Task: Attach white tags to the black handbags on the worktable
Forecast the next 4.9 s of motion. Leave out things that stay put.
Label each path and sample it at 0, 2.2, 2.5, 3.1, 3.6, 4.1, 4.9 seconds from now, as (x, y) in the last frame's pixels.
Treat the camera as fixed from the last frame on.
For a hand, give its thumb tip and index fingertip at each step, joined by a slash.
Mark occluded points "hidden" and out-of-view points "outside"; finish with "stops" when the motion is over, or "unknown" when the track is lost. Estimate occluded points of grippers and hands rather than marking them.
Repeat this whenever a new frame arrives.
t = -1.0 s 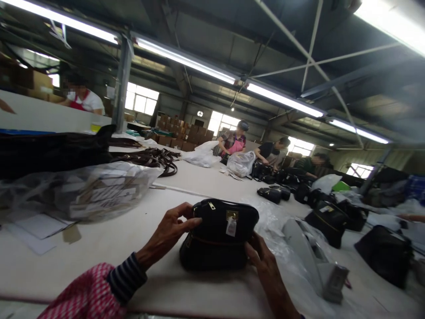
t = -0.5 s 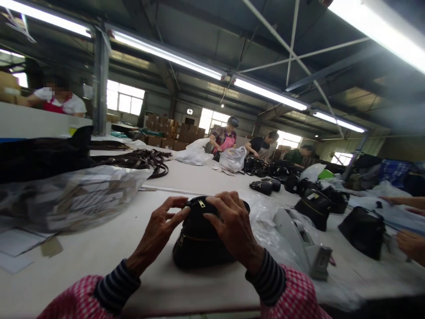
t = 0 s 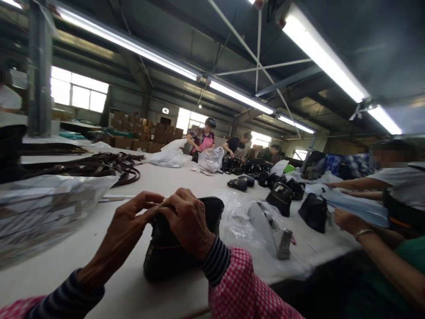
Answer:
black handbag with gold lock: (185, 239) (187, 226) (189, 225) (189, 220) (183, 236) (188, 238) (184, 235)
left hand: (165, 207)/(164, 203) (159, 213)/(161, 217) (159, 213)/(162, 215) (157, 215)/(161, 214) (160, 214)/(164, 211) (165, 219)/(163, 209) (224, 244)/(218, 255)

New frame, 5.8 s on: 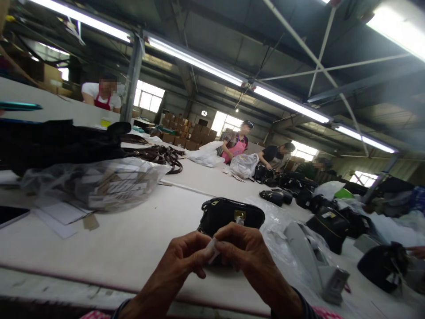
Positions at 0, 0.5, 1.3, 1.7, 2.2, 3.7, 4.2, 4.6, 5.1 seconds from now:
black handbag with gold lock: (231, 228) (224, 233) (225, 237) (231, 238) stops
small white paper tag: (212, 251) (205, 200) (214, 195) (217, 193) (207, 191) (208, 195) (208, 194) (211, 190) (213, 190)
left hand: (215, 249)/(215, 253) (205, 200)/(203, 206) (214, 192)/(213, 197) (218, 187)/(213, 194) (206, 190)/(202, 193) (205, 198)/(203, 195) (211, 197)/(208, 192) (215, 190)/(210, 193) (213, 193)/(210, 187)
right hand: (214, 245)/(214, 250) (214, 203)/(211, 204) (220, 200)/(214, 205) (220, 190)/(219, 194) (215, 199)/(213, 199) (216, 199)/(213, 194) (212, 196)/(211, 195) (213, 191)/(213, 195) (216, 191)/(218, 194)

